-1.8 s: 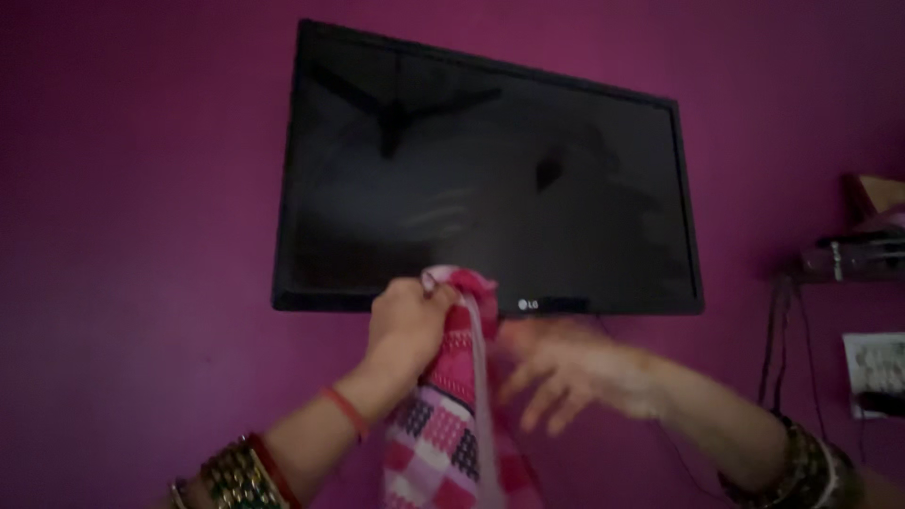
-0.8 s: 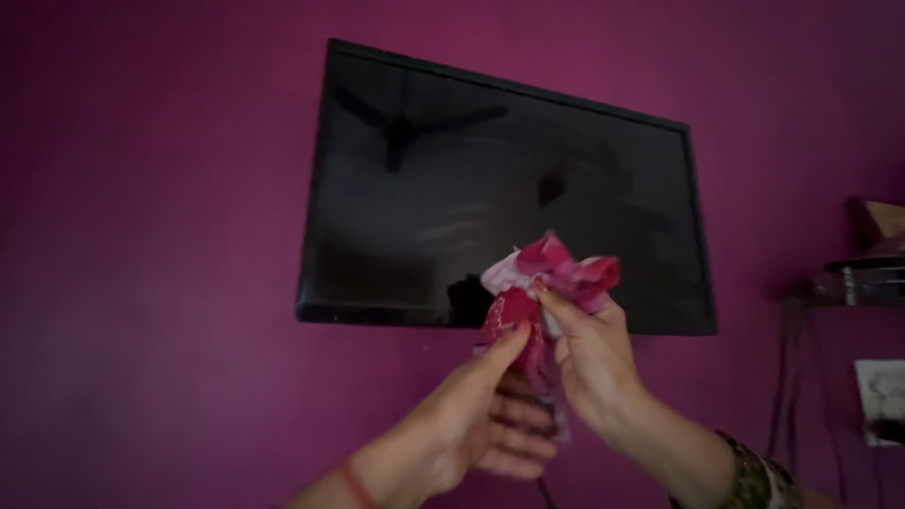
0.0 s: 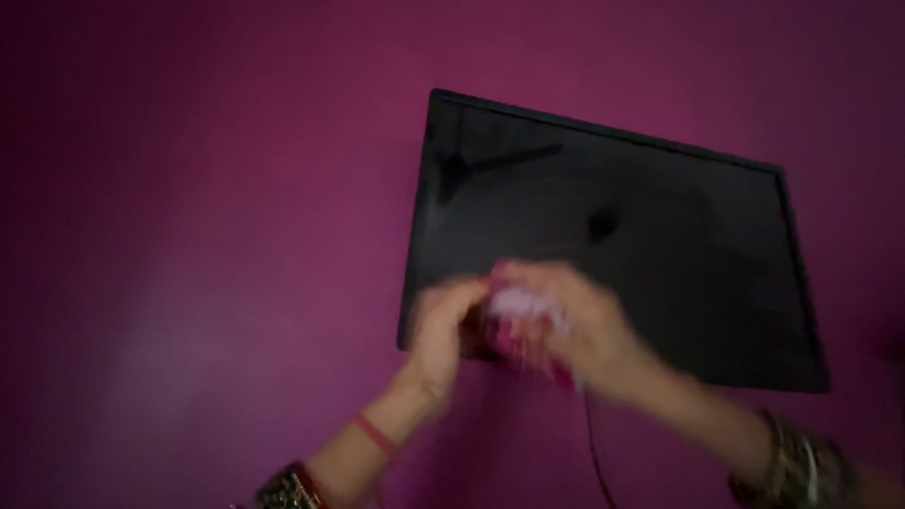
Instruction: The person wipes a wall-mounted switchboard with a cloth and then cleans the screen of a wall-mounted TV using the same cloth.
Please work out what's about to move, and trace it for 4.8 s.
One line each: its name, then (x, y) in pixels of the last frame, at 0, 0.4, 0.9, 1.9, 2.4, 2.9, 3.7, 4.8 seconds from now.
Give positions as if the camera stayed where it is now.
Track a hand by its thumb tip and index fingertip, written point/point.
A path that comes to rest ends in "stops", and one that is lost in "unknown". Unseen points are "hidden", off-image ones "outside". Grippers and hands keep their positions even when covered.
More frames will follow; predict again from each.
pink checkered cloth: (520, 320) (484, 267) (584, 288) (713, 310) (561, 274) (438, 252) (472, 177) (560, 176)
left hand: (475, 284)/(495, 295) (423, 245)/(410, 278) (424, 250)/(409, 292) (402, 347)/(365, 305) (417, 404)/(413, 323) (418, 386)/(410, 310) (425, 389)/(419, 318) (427, 410)/(422, 338)
right hand: (523, 329)/(514, 276) (471, 291)/(485, 233) (565, 318)/(587, 263) (694, 321)/(711, 280) (553, 300)/(552, 241) (442, 295)/(414, 258) (459, 189)/(457, 146) (542, 180)/(564, 145)

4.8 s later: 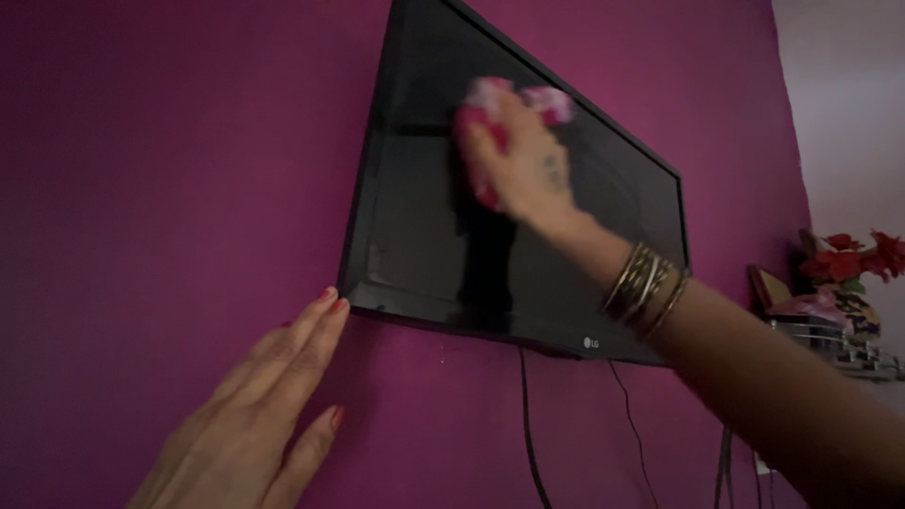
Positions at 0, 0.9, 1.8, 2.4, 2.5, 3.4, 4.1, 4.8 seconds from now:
pink checkered cloth: (495, 130) (578, 157) (457, 248) (631, 295) (652, 301) (372, 142) (581, 179) (541, 174)
left hand: (336, 406)/(332, 308) (339, 399)/(330, 298) (330, 411)/(317, 306) (326, 407)/(315, 302) (324, 409)/(313, 305) (336, 417)/(323, 304) (324, 417)/(308, 304) (337, 415)/(319, 301)
right hand: (480, 130)/(499, 97) (566, 148)/(579, 116) (422, 309)/(453, 228) (622, 319)/(634, 271) (639, 312)/(656, 280) (345, 190)/(353, 107) (566, 179)/(581, 147) (530, 164)/(549, 121)

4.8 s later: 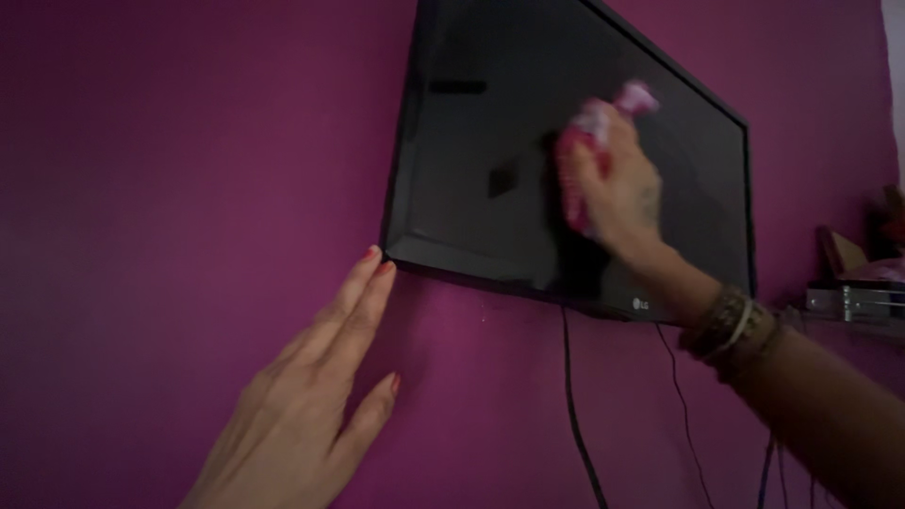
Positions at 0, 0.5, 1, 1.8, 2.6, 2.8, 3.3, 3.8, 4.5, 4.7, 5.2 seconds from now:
pink checkered cloth: (591, 153) (401, 148) (480, 23) (632, 54) (683, 234) (598, 222) (473, 216) (612, 258) (607, 262) (509, 230) (446, 210)
left hand: (391, 374)/(377, 269) (402, 376)/(388, 267) (401, 373)/(391, 270) (401, 369)/(390, 267) (393, 374)/(379, 270) (396, 379)/(380, 275) (391, 386)/(378, 274) (394, 382)/(379, 278) (399, 381)/(379, 270) (398, 382)/(379, 267) (392, 393)/(364, 267)
right hand: (580, 142)/(602, 98) (396, 227)/(369, 141) (473, 3)/outside (625, 46)/(634, 23) (687, 225)/(688, 194) (604, 234)/(595, 193) (451, 252)/(445, 185) (609, 266)/(605, 221) (581, 298)/(594, 245) (457, 295)/(481, 218) (404, 289)/(406, 208)

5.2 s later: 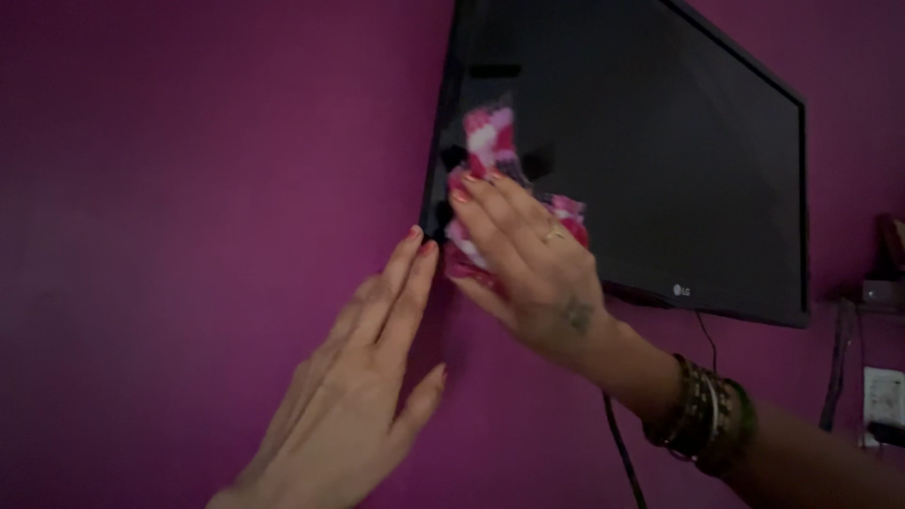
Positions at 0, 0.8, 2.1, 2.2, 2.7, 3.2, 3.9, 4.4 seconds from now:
pink checkered cloth: (498, 198) (495, 201) outside outside (724, 95) (683, 154) (581, 219) (755, 277)
left hand: (443, 372)/(419, 252) (439, 369)/(421, 251) (437, 362)/(420, 248) (437, 363)/(420, 247) (441, 373)/(423, 259) (438, 384)/(421, 268) (442, 393)/(433, 274) (440, 385)/(433, 270)
right hand: (452, 274)/(460, 195) (454, 268)/(459, 180) outside outside (728, 67)/(742, 82) (680, 145)/(694, 120) (556, 248)/(568, 182) (745, 278)/(752, 244)

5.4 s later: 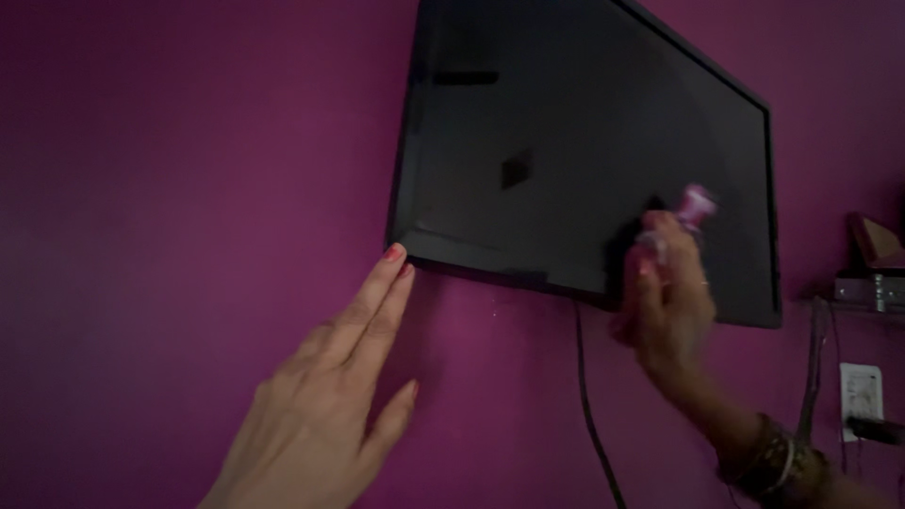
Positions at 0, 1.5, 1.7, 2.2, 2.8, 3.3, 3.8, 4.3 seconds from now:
pink checkered cloth: (658, 257) (703, 283) (723, 273) (427, 167) outside (676, 52) (528, 7) outside
left hand: (410, 382)/(397, 266) (388, 388)/(381, 276) (392, 388)/(384, 276) (393, 385)/(389, 269) (393, 370)/(390, 262) (390, 372)/(387, 265) (429, 239)/(417, 121) outside
right hand: (645, 259)/(652, 222) (670, 329)/(688, 279) (687, 308)/(715, 248) (419, 233)/(383, 158) outside (673, 26)/(683, 23) (519, 3)/outside outside

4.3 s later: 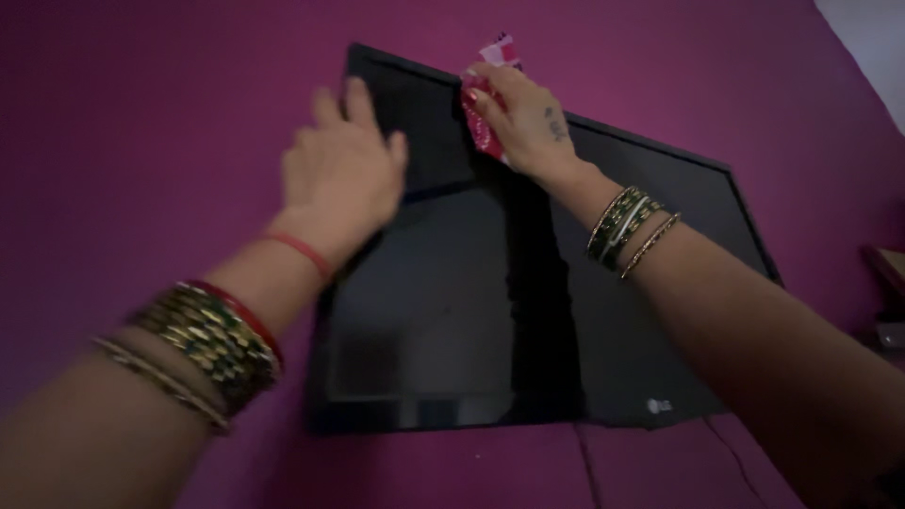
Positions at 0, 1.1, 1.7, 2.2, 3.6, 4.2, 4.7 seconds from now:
pink checkered cloth: (489, 102) (694, 186) (747, 316) (725, 356) (653, 382) (796, 392) (719, 262)
left hand: (399, 140)/(347, 81) (264, 152)/(209, 186) (247, 218)/(196, 260) (297, 263)/(253, 310) (283, 326)/(208, 373) (280, 320)/(208, 374) (251, 258)/(209, 315)
right hand: (477, 94)/(478, 65) (690, 168)/(692, 164) (748, 299)/(755, 266) (730, 369)/(710, 335) (641, 477)/(628, 400) (793, 419)/(779, 357) (716, 252)/(717, 227)

